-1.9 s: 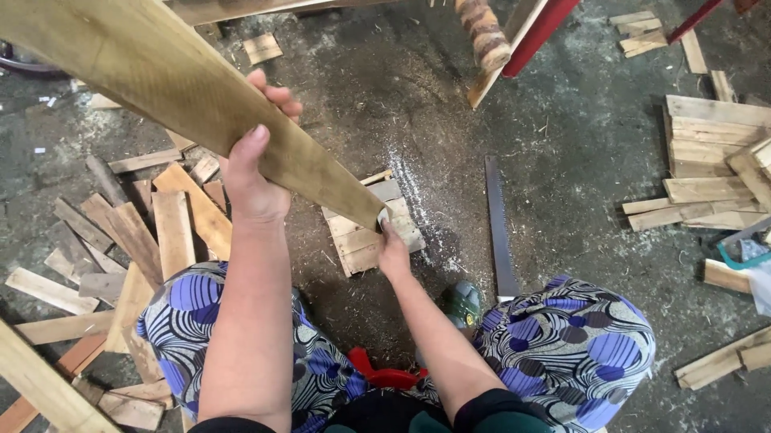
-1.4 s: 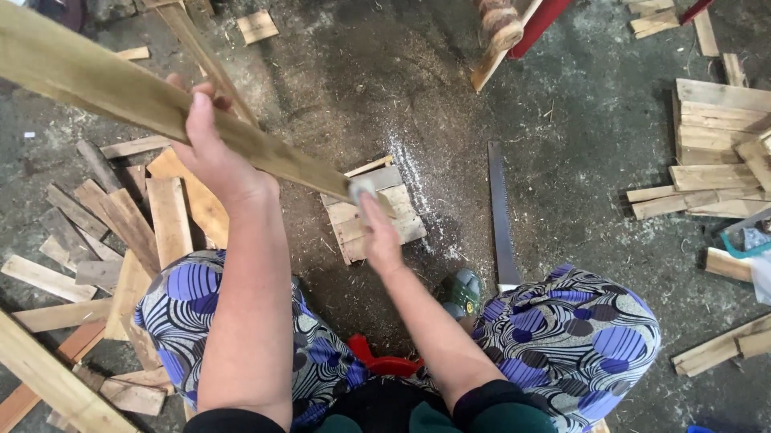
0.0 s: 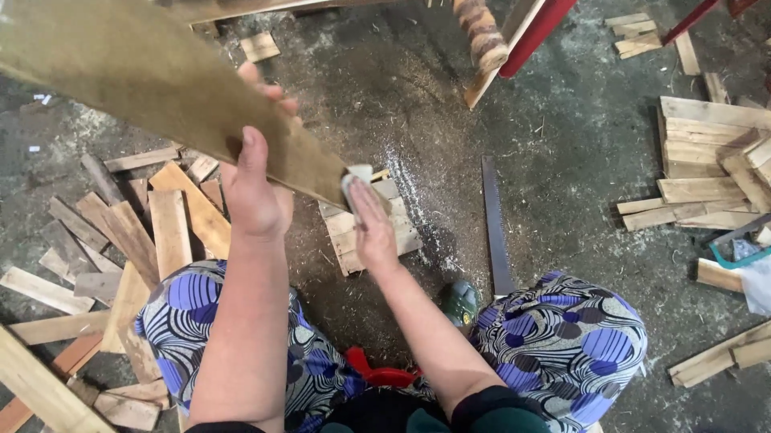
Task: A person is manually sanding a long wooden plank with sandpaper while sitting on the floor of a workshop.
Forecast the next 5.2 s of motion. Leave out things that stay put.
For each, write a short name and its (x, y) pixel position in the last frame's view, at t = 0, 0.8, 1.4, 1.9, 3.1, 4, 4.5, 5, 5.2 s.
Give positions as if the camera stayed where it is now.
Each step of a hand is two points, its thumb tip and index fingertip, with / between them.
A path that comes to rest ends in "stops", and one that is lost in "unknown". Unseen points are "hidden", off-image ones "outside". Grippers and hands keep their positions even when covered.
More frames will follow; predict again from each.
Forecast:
long olive-toned wooden plank: (217, 108) (199, 130) (229, 126) (253, 127) (200, 124) (223, 127) (240, 135) (221, 124) (208, 128)
reddish-brown sandpaper with pale backing: (357, 182) (376, 215) (345, 186) (385, 200) (360, 214) (365, 192) (397, 226) (342, 194) (392, 225)
left hand: (259, 129)/(244, 70) (237, 116)/(195, 83) (303, 169)/(289, 96) (327, 187)/(327, 107) (227, 106)/(210, 92) (270, 148)/(250, 82) (284, 176)/(292, 95) (270, 136)/(248, 88) (255, 126)/(228, 90)
right hand: (357, 210)/(348, 184) (381, 234)/(377, 213) (337, 225)/(329, 193) (380, 204)/(384, 185) (360, 219)/(351, 204) (365, 206)/(361, 182) (398, 232)/(397, 224) (346, 234)/(339, 202) (392, 235)/(395, 241)

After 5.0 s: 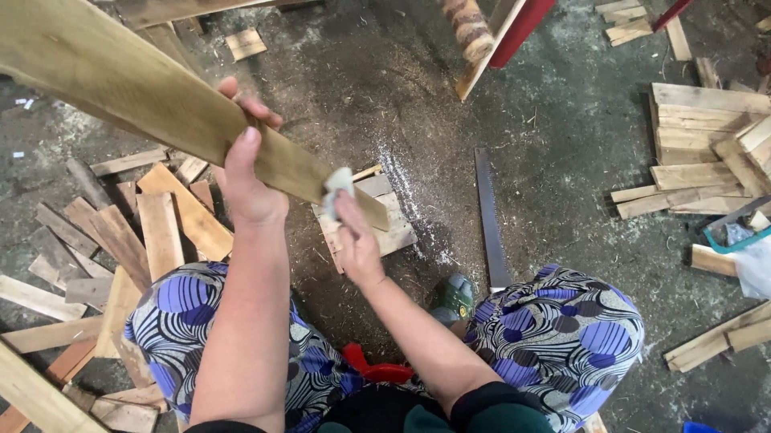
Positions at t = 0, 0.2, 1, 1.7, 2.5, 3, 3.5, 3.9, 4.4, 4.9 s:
long olive-toned wooden plank: (205, 120) (199, 123) (179, 139) (333, 52) outside outside outside outside stops
reddish-brown sandpaper with pale backing: (337, 190) (390, 220) (409, 204) (359, 247) outside outside (355, 39) (406, 130) outside outside
left hand: (258, 132)/(235, 83) (243, 122)/(214, 86) (121, 119)/(127, 65) (365, 167)/(358, 159) (363, 260)/(356, 223) (375, 258)/(367, 225) (379, 254)/(371, 220) (372, 262)/(367, 230) (380, 269)/(368, 230) (387, 267)/(375, 237)
right hand: (343, 230)/(334, 198) (390, 230)/(393, 236) (414, 198)/(408, 194) (384, 232)/(362, 215) outside outside (373, 16)/(369, 25) (413, 156)/(403, 108) (610, 22)/outside (622, 5)/outside

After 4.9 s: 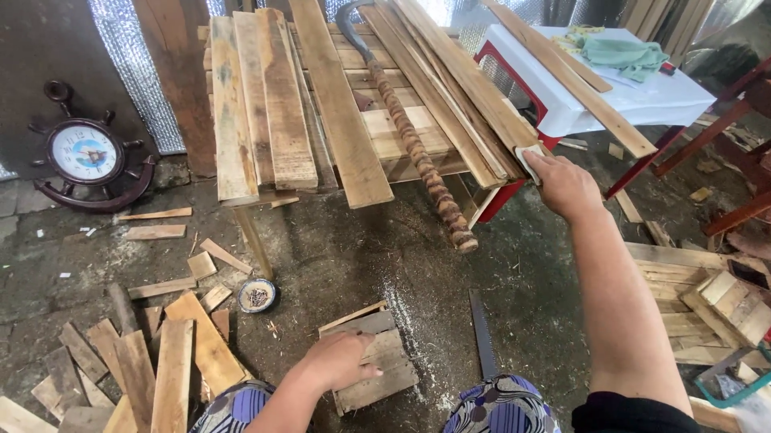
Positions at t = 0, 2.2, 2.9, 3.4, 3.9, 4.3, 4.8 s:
long brown plank with dark grain: (470, 75) outside (231, 264) (200, 292) (278, 216) (281, 211) (213, 228)
reddish-brown sandpaper with pale backing: (530, 161) outside outside outside outside (389, 321) (348, 314)
left hand: (376, 377)/(365, 347) (551, 384)/(496, 341) (305, 273)/(294, 280) (198, 296)/(192, 285) (249, 188)/(251, 153) (311, 207)/(277, 165) (186, 222)/(193, 175)
right hand: (548, 177)/(527, 152) outside outside outside outside (384, 336)/(387, 310) (353, 321)/(339, 303)

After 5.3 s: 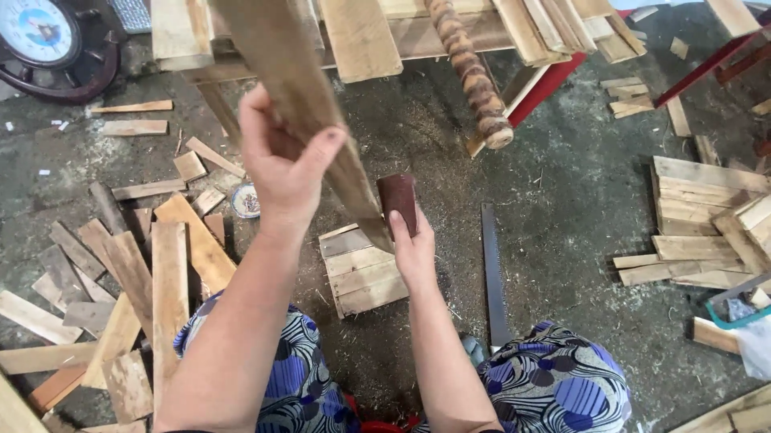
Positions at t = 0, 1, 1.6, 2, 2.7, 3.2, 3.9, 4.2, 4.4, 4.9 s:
long brown plank with dark grain: (307, 102) (378, 138) (319, 119) (252, 137) (245, 151) (256, 159) (240, 150) (232, 150) (239, 156) (268, 148)
reddish-brown sandpaper with pale backing: (398, 202) (442, 200) (390, 200) (362, 222) (355, 230) (388, 254) (375, 261) (327, 237) (380, 267) (347, 222)
left hand: (340, 132)/(297, 94) (403, 162)/(367, 145) (372, 159)/(302, 112) (317, 131)/(250, 101) (226, 134)/(268, 117) (212, 137)/(269, 120) (199, 119)/(239, 107) (186, 118)/(219, 107) (191, 123)/(224, 114) (261, 131)/(292, 117)
right hand: (395, 216)/(399, 203) (432, 203)/(436, 198) (375, 218)/(386, 187) (364, 243)/(358, 205) (357, 252)/(358, 212) (386, 274)/(392, 241) (377, 281)/(381, 248) (346, 270)/(329, 221) (392, 282)/(387, 254) (356, 250)/(346, 210)

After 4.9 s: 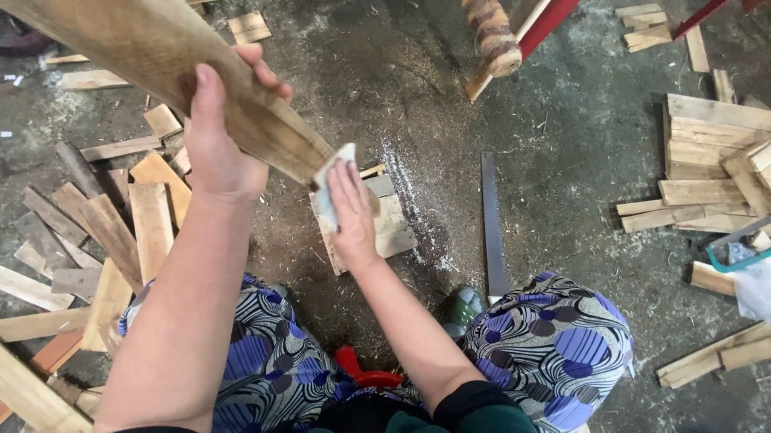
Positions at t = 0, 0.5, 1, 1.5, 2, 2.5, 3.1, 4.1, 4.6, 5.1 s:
long brown plank with dark grain: (223, 90) (228, 97) (201, 121) (196, 107) (199, 103) (197, 103) (212, 102) (265, 93) (274, 95) (276, 96)
reddish-brown sandpaper with pale backing: (334, 180) (401, 205) (373, 229) (311, 192) (357, 212) (361, 226) (369, 215) (382, 172) stops
left hand: (208, 67)/(250, 52) (174, 73)/(242, 57) (165, 40)/(121, 35) (172, 67)/(154, 29) (151, 58)/(169, 26) (151, 52)/(162, 28) (188, 68)/(208, 24) (317, 138)/(331, 72) (331, 153)/(351, 88) (336, 155)/(359, 96)
right hand: (345, 210)/(331, 167) (400, 220)/(397, 206) (383, 237)/(376, 234) (331, 213)/(314, 176) (362, 228)/(362, 198) (365, 231)/(364, 202) (373, 237)/(375, 209) (372, 192)/(370, 184) (377, 195)/(379, 188) (382, 196)/(382, 186)

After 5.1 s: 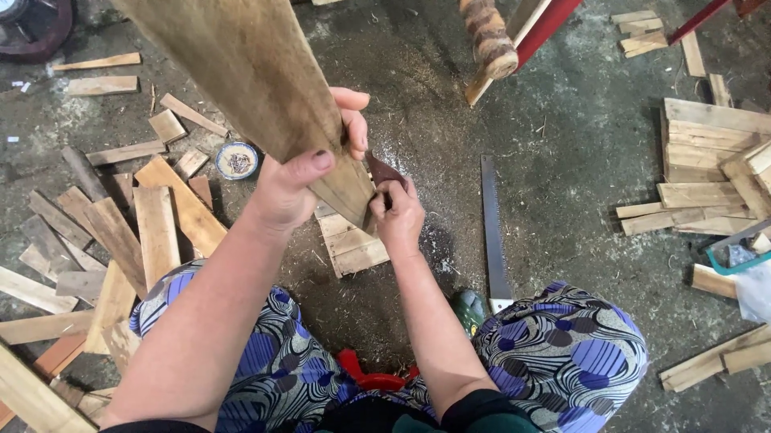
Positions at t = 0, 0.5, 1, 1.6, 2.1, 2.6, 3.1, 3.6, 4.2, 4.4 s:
long brown plank with dark grain: (277, 102) (281, 104) (262, 105) (267, 102) (268, 105) (280, 106) (277, 109) (277, 109) (273, 111) (261, 102)
reddish-brown sandpaper with pale backing: (384, 173) (389, 174) (445, 154) (373, 168) (375, 171) (382, 176) (386, 172) (383, 176) (393, 176) (412, 192)
left hand: (337, 161)/(360, 102) (340, 172)/(368, 110) (311, 162)/(348, 106) (292, 149)/(341, 94) (296, 156)/(345, 102) (319, 167)/(360, 112) (316, 167)/(359, 112) (312, 171)/(358, 113) (305, 169)/(355, 114) (285, 144)/(334, 92)
right hand: (381, 200)/(381, 190) (385, 199)/(386, 190) (440, 177)/(440, 173) (371, 197)/(371, 180) (372, 199)/(371, 180) (379, 198)/(382, 192) (386, 197)/(385, 188) (380, 199)/(380, 190) (395, 197)/(396, 194) (410, 207)/(409, 202)

